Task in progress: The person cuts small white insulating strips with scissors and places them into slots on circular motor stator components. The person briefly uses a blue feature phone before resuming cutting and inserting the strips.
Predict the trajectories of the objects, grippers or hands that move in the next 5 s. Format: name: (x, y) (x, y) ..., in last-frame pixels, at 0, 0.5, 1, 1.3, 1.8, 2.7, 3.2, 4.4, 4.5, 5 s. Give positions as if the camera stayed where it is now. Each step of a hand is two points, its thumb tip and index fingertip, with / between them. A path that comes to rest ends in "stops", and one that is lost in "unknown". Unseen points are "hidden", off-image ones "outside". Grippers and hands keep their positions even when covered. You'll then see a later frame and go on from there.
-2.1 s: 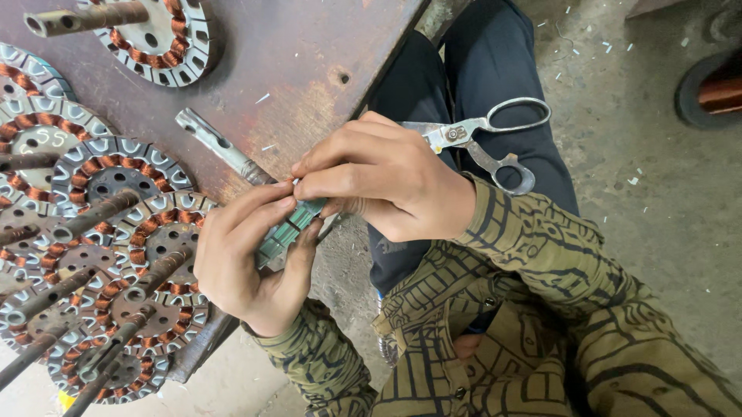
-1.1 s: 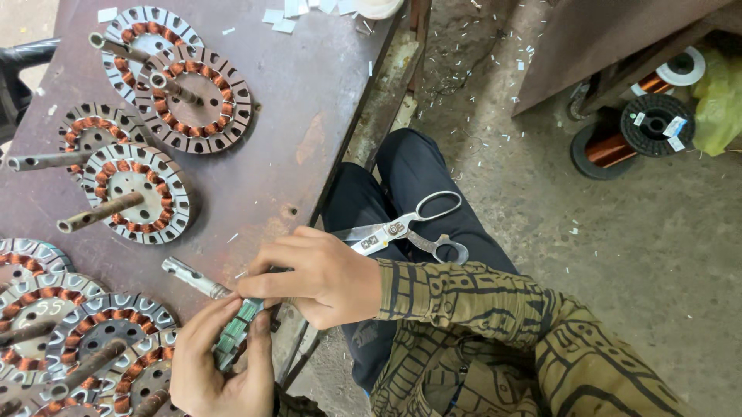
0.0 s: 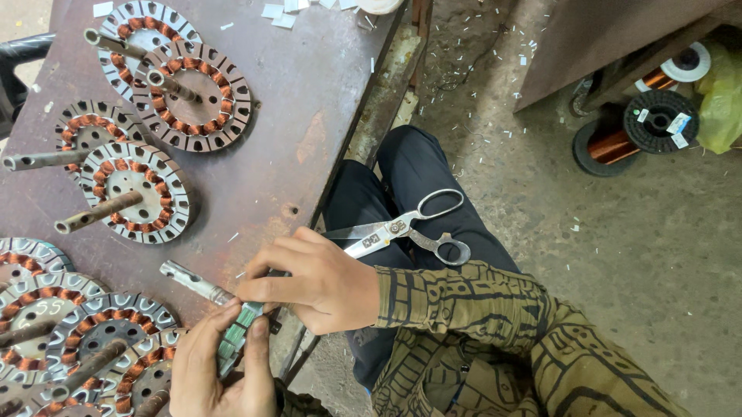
green-rimmed motor stator with shaft: (240, 331) (239, 330) (216, 315) (223, 290) (217, 294) stops
large metal scissors: (400, 227) (400, 227) (400, 227) (389, 232) (411, 223) (435, 208) (416, 209) (450, 207) stops
small white insulating strip: (284, 21) (284, 21) (284, 21) (284, 21) (284, 21) (284, 21) (306, 43) (418, 179) (418, 178) (409, 183)
left hand: (260, 318)/(232, 309) (258, 313)/(232, 303) (230, 296)/(204, 295) (197, 273)/(174, 274) (338, 164)/(319, 146) (354, 66)/(319, 48) (303, 31)/outside (419, 182)/(417, 166) (419, 181)/(418, 167) (420, 183)/(417, 173)
right hand: (289, 296)/(239, 294) (290, 295)/(238, 293) (254, 299)/(217, 276) (395, 239)/(382, 211) (456, 249)/(439, 213) (475, 241)/(468, 205) (455, 248)/(449, 211) (451, 255)/(484, 232) (450, 254)/(483, 233) (455, 247)/(486, 239)

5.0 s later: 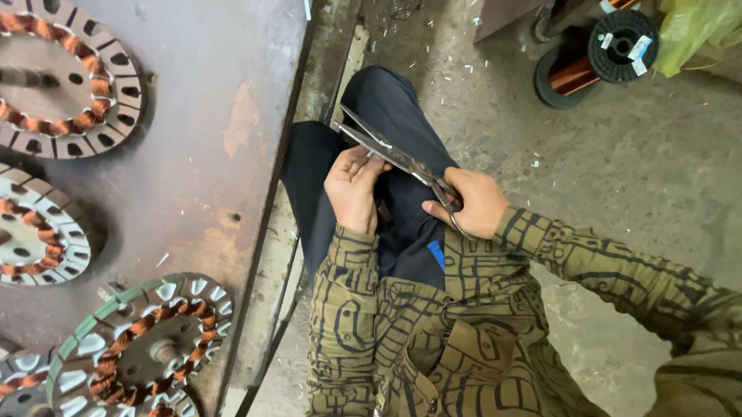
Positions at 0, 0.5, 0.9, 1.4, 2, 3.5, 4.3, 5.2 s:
green-rimmed motor stator with shaft: (145, 350) (145, 350) (145, 350) (145, 350) (145, 350) (188, 350) (189, 362) (229, 366)
large metal scissors: (412, 166) (416, 169) (405, 181) (372, 202) stops
small white insulating strip: (371, 153) (384, 158) (364, 188) (368, 207) (282, 358) hidden hidden hidden
left hand: (382, 146)/(377, 135) (392, 152)/(386, 141) (358, 178)/(347, 176) (357, 205)/(346, 194) (289, 349)/(280, 362) (201, 353)/(162, 354) (208, 343)/(161, 358) (253, 362)/(223, 345)
right hand: (425, 210)/(456, 197) (422, 209)/(453, 195) (423, 212)/(443, 191) (376, 212)/(367, 204) (291, 352)/(278, 351) (209, 327)/(213, 314) outside (134, 318)/(129, 288)

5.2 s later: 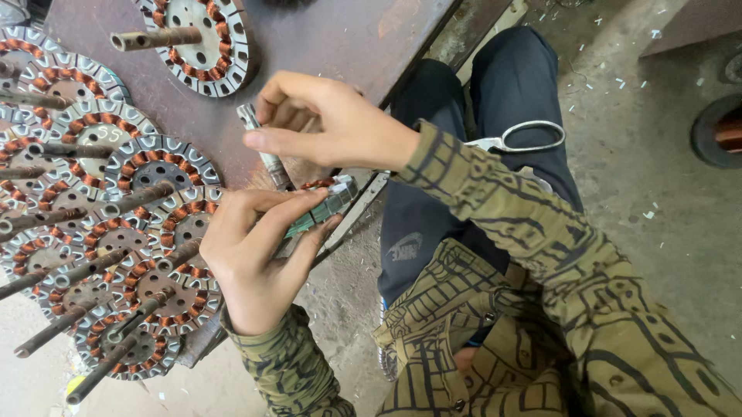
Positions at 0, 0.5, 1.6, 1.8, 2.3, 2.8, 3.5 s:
green-rimmed motor stator with shaft: (308, 212) (294, 208) (369, 221) (428, 256) (445, 253) (447, 264) (443, 254)
left hand: (324, 224)/(312, 191) (240, 189)/(248, 150) (320, 211)/(320, 202) (380, 249)/(377, 237) (406, 264)/(415, 247) (425, 255)/(422, 236) (429, 276)/(444, 254)
right hand: (257, 140)/(259, 120) (254, 116)/(269, 132) (294, 218)/(310, 198) (383, 256)/(387, 226) (446, 247)/(442, 231) (445, 255)/(450, 238) (438, 235)/(437, 193)

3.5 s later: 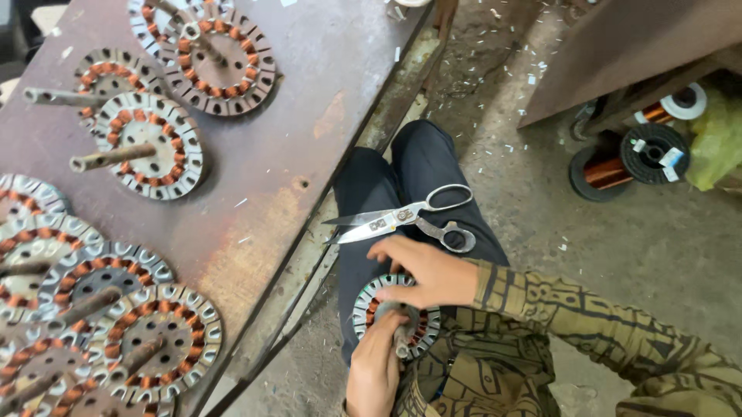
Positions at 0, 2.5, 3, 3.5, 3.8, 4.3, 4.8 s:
green-rimmed motor stator with shaft: (397, 315) (33, 129) stops
large metal scissors: (406, 215) (404, 201) (409, 212) (407, 212) (402, 210) stops
brown-rimmed motor stator with shaft: (220, 63) (220, 63) (220, 63) (277, 169) (306, 222) (258, 227) (242, 207)
left hand: (389, 340)/(398, 315) (110, 145)/(102, 133) unknown
right hand: (389, 298)/(381, 260) (400, 215)/(401, 198) (398, 222)/(397, 203) (394, 221)/(392, 205) (395, 222)/(394, 206) stops

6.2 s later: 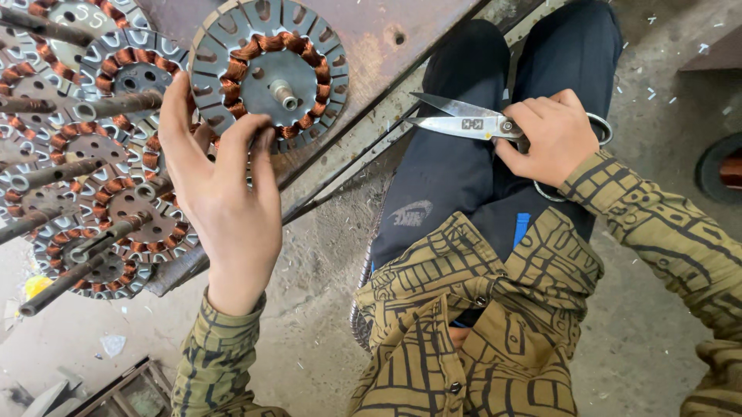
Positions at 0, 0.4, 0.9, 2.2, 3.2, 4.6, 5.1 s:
large metal scissors: (504, 127) (502, 126) (502, 127) (501, 135) (544, 148) (526, 162) (538, 166)
small white insulating strip: hidden hidden hidden hidden outside (490, 122) (498, 132)
left hand: (261, 138)/(259, 124) (254, 167)/(256, 158) outside outside outside (488, 123)/(482, 110) (505, 142)/(513, 128)
right hand: (499, 139)/(507, 120) (498, 140)/(507, 122) (497, 141)/(508, 124) (488, 153)/(498, 131) (569, 209)/(587, 163) (530, 219)/(547, 213) (528, 231)/(552, 212)

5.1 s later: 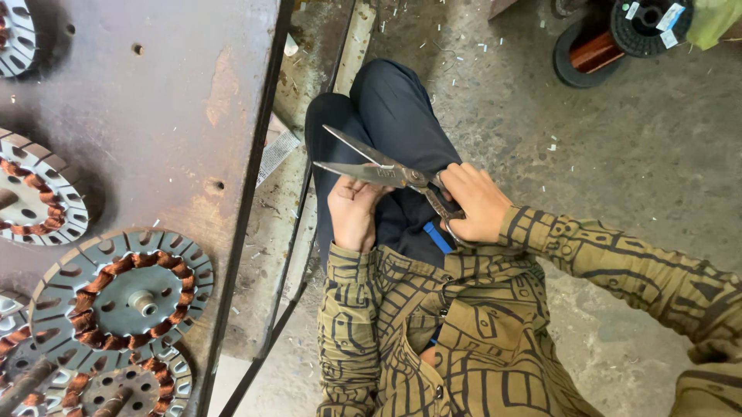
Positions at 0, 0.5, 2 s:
large metal scissors: (412, 177) (403, 174) (357, 198)
small white insulating strip: (369, 168) (341, 177) (257, 346)
left hand: (379, 172)/(377, 158) (342, 176)/(332, 171) (267, 342)/(245, 358)
right hand: (448, 223)/(453, 198) (441, 207)/(445, 187) (256, 355)/(234, 355)

